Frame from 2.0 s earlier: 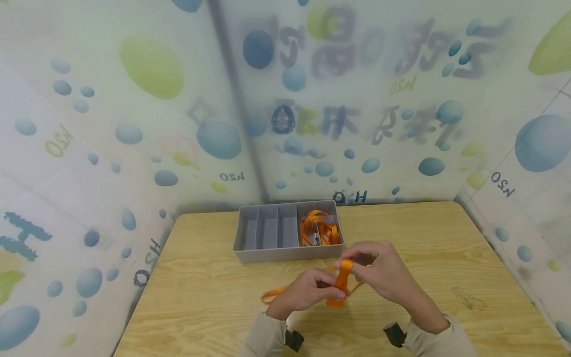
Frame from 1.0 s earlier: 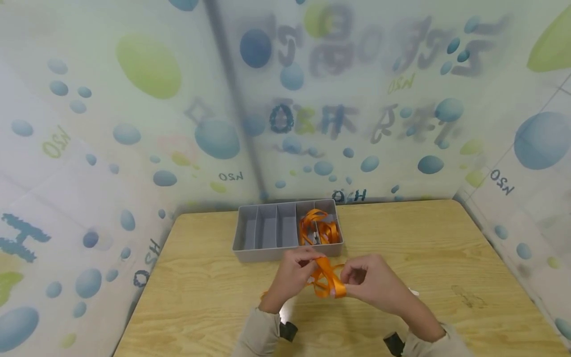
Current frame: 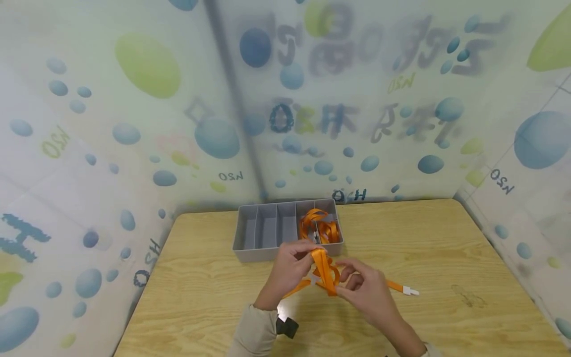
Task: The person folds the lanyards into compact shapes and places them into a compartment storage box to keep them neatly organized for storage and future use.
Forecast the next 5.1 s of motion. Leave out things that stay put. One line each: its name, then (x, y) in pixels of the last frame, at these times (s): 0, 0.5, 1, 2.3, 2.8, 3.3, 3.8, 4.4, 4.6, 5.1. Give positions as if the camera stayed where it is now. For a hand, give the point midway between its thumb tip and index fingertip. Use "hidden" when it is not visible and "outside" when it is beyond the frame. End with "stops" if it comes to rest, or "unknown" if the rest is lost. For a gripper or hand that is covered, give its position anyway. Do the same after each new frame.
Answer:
orange lanyard with white clip: (325, 272) (322, 270) (319, 270) (325, 276) (331, 277) (337, 272) (342, 265) (339, 261) stops
left hand: (319, 252) (321, 251) (319, 252) (319, 252) (325, 259) (332, 262) (335, 266) (330, 269) (325, 269) (328, 273)
right hand: (329, 277) (315, 274) (309, 282) (318, 287) (322, 288) (327, 275) (334, 267) (331, 262) stops

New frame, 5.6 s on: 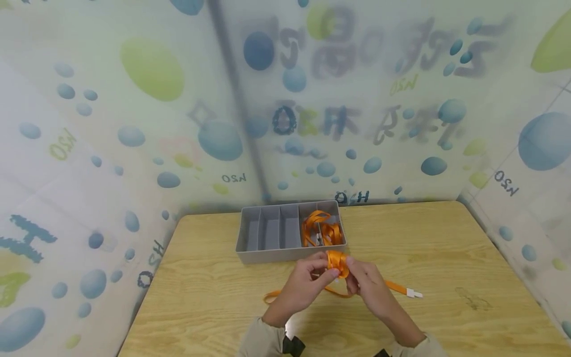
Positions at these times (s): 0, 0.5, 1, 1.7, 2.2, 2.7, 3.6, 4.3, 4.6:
orange lanyard with white clip: (337, 263) (330, 258) (313, 243) (289, 230) (284, 231) (289, 233) (292, 236) stops
left hand: (336, 270) (327, 261) (309, 252) (285, 239) (282, 239) (285, 241) (289, 239) (309, 263) (311, 269)
right hand: (344, 275) (333, 265) (339, 246) (342, 238) (340, 240) (340, 241) (352, 244) (353, 266) (353, 273)

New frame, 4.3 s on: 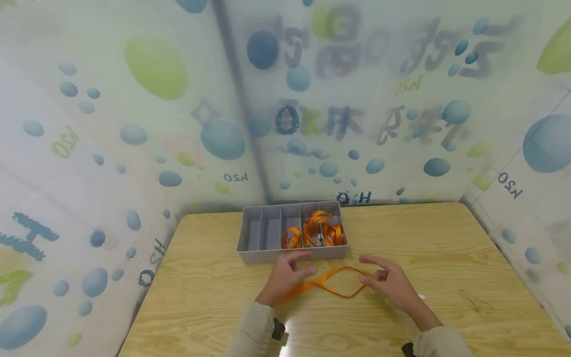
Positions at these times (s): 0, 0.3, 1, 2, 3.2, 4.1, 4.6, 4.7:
orange lanyard with white clip: (341, 282) (341, 282) (342, 282) (341, 281) (341, 281) (341, 269) stops
left hand: (310, 263) (313, 269) (312, 276) (313, 281) (312, 282) (324, 276) (328, 279) (328, 280)
right hand: (355, 267) (355, 274) (357, 277) (360, 275) (358, 280) (351, 273) (346, 265) (346, 264)

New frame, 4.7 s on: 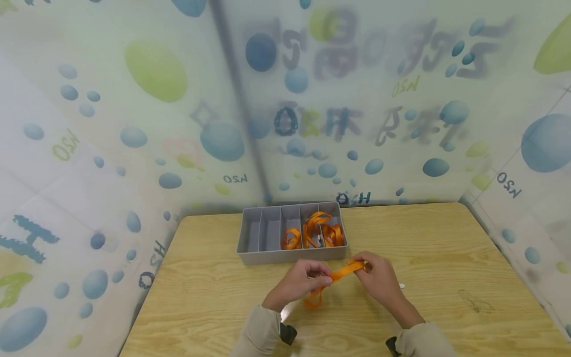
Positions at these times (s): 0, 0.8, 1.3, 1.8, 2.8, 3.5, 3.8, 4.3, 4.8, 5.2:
orange lanyard with white clip: (340, 274) (348, 271) (348, 269) (346, 271) (334, 281) (331, 284) (330, 286) stops
left hand: (328, 280) (334, 282) (337, 277) (341, 279) (325, 264) stops
right hand: (346, 265) (341, 259) (339, 255) (334, 256) (334, 285) (322, 283) (318, 293) (318, 291) (313, 292) (314, 300)

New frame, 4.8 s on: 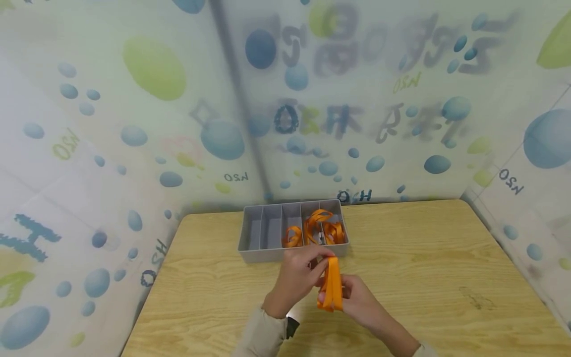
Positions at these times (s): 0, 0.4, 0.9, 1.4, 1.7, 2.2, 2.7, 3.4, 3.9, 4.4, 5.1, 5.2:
orange lanyard with white clip: (332, 285) (331, 287) (329, 287) (329, 285) (328, 284) (331, 285) (336, 286) (341, 280) (345, 274) (346, 273) (337, 269) (336, 269)
left hand: (329, 258) (329, 259) (328, 258) (327, 258) (323, 258) (318, 262) (320, 265) (333, 268) (336, 274) (341, 276) (332, 277) (330, 278)
right hand: (314, 290) (315, 298) (312, 298) (315, 301) (317, 299) (321, 291) (323, 292) (329, 282) (335, 271) (338, 273) (329, 272) (327, 272)

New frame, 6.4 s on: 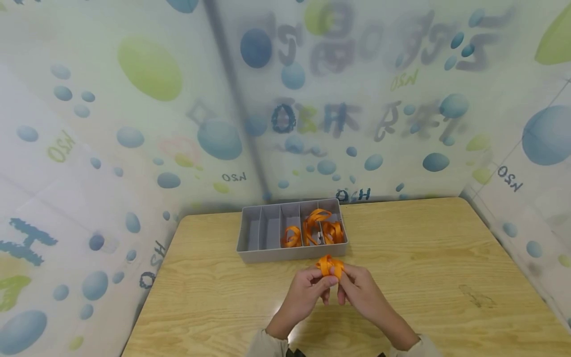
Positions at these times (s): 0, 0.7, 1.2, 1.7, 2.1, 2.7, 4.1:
orange lanyard with white clip: (330, 267) (331, 266) (333, 266) (333, 265) (331, 265) (323, 262) (265, 238)
left hand: (332, 283) (333, 284) (333, 286) (333, 284) (329, 279) (322, 273) (263, 250)
right hand: (325, 272) (330, 277) (333, 277) (331, 276) (327, 273) (329, 267) (339, 241)

